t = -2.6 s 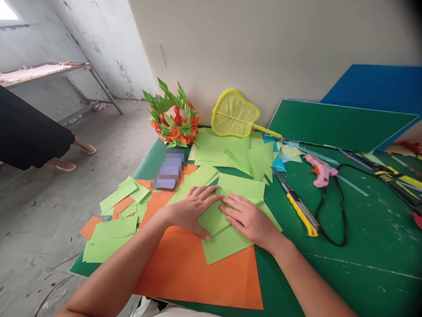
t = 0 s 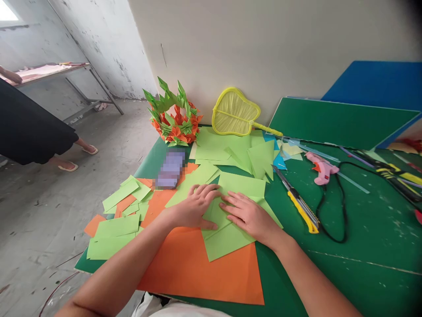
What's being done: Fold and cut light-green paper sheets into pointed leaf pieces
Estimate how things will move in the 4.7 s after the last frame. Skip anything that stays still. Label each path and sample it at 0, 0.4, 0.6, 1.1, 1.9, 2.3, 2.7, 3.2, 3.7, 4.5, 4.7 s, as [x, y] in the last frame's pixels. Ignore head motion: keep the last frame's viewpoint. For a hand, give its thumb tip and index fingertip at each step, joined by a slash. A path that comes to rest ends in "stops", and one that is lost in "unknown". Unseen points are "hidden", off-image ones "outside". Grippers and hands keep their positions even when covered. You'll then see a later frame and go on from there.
folded light-green paper sheet: [233, 192] [232, 192] [232, 191] [233, 192] [232, 193] [234, 198] [236, 196] [241, 190] [241, 193] [232, 206] [231, 206]
left hand: [220, 230]/[226, 197] [210, 245]/[226, 198] [208, 250]/[225, 196] [222, 236]/[225, 197] [219, 241]/[224, 197] [218, 242]/[224, 198] [217, 240]/[224, 202] [223, 229]/[225, 191] [209, 190]/[215, 190] [203, 197]/[217, 201] [213, 194]/[221, 197]
right hand: [228, 215]/[218, 205] [228, 215]/[218, 205] [228, 215]/[218, 205] [228, 215]/[219, 205] [222, 218]/[229, 214] [262, 197]/[271, 197] [267, 190]/[268, 183] [265, 187]/[264, 187] [275, 192]/[271, 190] [256, 216]/[252, 218] [255, 213]/[251, 214]

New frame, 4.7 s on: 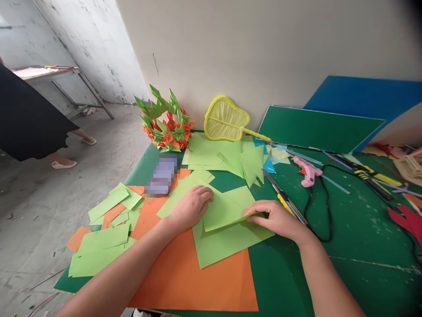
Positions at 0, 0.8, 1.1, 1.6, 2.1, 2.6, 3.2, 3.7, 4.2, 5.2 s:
folded light-green paper sheet: [224, 211] [226, 205] [228, 205] [231, 206] [233, 205] [234, 205] [233, 205] stops
left hand: [206, 200]/[214, 203] [216, 205]/[218, 197] [214, 207]/[224, 204] [216, 210]/[229, 210] [215, 211]/[232, 211] [210, 210]/[235, 214] [212, 209]/[234, 213] [221, 213]/[233, 210] [219, 211]/[231, 214] [222, 213]/[232, 211]
right hand: [247, 218]/[243, 218] [240, 206]/[248, 209] [239, 203]/[254, 209] [238, 203]/[251, 207] [261, 212]/[246, 212] [259, 215]/[242, 213] [241, 227]/[230, 217] [237, 229]/[227, 218] [239, 226]/[229, 216] [235, 229]/[225, 219]

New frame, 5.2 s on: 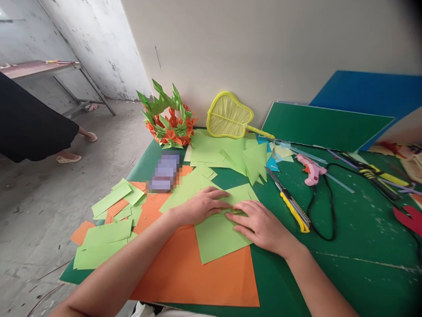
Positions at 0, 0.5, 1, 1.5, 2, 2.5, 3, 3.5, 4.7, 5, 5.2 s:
left hand: [224, 210]/[234, 208] [218, 206]/[225, 214] [220, 207]/[230, 211] [213, 206]/[234, 202] [216, 206]/[233, 202] [218, 206]/[232, 203] [219, 206]/[231, 204] [219, 206]/[231, 205] [222, 213]/[231, 207] stops
right hand: [237, 226]/[227, 215] [220, 229]/[207, 216] [225, 224]/[215, 216] [220, 229]/[210, 212] [221, 229]/[209, 214] [221, 228]/[208, 216] [221, 229]/[208, 217] [219, 229]/[206, 219] [243, 217]/[233, 220] [262, 213]/[254, 218] [271, 206]/[265, 212]

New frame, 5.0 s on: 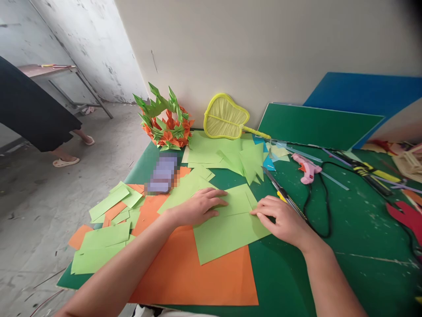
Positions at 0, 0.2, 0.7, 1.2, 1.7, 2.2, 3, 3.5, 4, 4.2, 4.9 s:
yellow utility knife: [284, 195] [284, 195] [284, 192] [268, 198] [267, 207] [265, 209] [263, 208] [265, 206] [266, 209] [265, 209] [261, 211]
left hand: [219, 212]/[229, 207] [220, 212]/[230, 209] [224, 215]/[228, 211] [222, 211]/[230, 210] [221, 212]/[228, 208] [222, 212]/[229, 205] [223, 212]/[229, 203] [222, 206]/[230, 204] [220, 206]/[230, 203] [219, 206]/[230, 203] [211, 206]/[231, 203]
right hand: [259, 212]/[252, 218] [268, 205]/[262, 211] [282, 194]/[281, 179] [272, 203]/[260, 192] [263, 212]/[253, 205] [264, 211]/[253, 206] [267, 212]/[255, 205] [263, 208]/[252, 202] [266, 209]/[254, 206] [266, 211]/[255, 207] [266, 213]/[256, 209]

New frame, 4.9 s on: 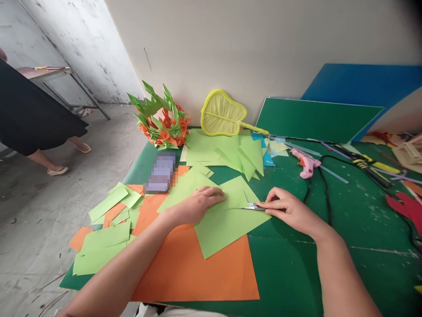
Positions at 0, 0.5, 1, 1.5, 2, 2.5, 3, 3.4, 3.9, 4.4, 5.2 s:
yellow utility knife: [258, 207] [257, 206] [255, 209] [252, 210] [247, 210] [241, 212] [234, 213] [231, 214] [227, 214] [224, 216] [266, 185]
left hand: [210, 204]/[230, 200] [212, 205]/[230, 200] [214, 205]/[226, 202] [214, 206]/[222, 206] [206, 203]/[221, 205] [206, 202]/[222, 205] [207, 202]/[221, 205] [206, 202]/[221, 205] [206, 202]/[221, 205] [205, 202]/[221, 206] [220, 216]/[227, 190]
right hand: [265, 208]/[255, 205] [259, 208]/[249, 205] [258, 210]/[249, 208] [256, 212]/[247, 210] [253, 212]/[245, 212] [248, 213]/[238, 211] [242, 215]/[231, 212] [242, 215]/[230, 212] [240, 216]/[227, 212] [237, 217]/[224, 213] [274, 191]/[268, 179]

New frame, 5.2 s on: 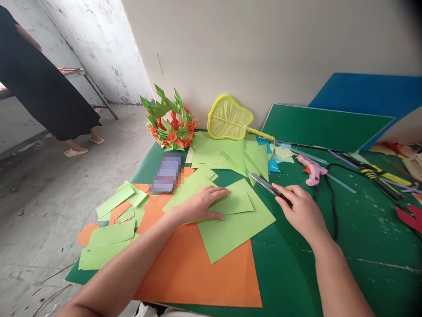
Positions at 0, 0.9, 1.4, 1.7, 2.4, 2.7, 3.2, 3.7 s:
folded light-green paper sheet: [233, 203] [229, 205] [257, 166] [261, 164] stops
flat light-green paper sheet: [234, 225] [234, 225] [234, 225] [234, 225] [228, 221] [226, 225] [229, 215] [233, 216]
yellow utility knife: [273, 190] [307, 216] stops
light-green paper strip: hidden [215, 208] [202, 176] [205, 177] stops
left hand: [225, 219]/[233, 193] [216, 196]/[231, 198] [190, 183]/[196, 170] [194, 185]/[202, 179] [198, 187]/[208, 181] [219, 198]/[219, 185] [215, 196]/[213, 185] [220, 194]/[219, 193]
right hand: [280, 197]/[274, 184] [243, 208]/[237, 196] [267, 189]/[265, 178] [268, 188]/[272, 175] [249, 205]/[249, 192] [254, 199]/[251, 189] [262, 193]/[268, 182] [256, 200]/[256, 191]

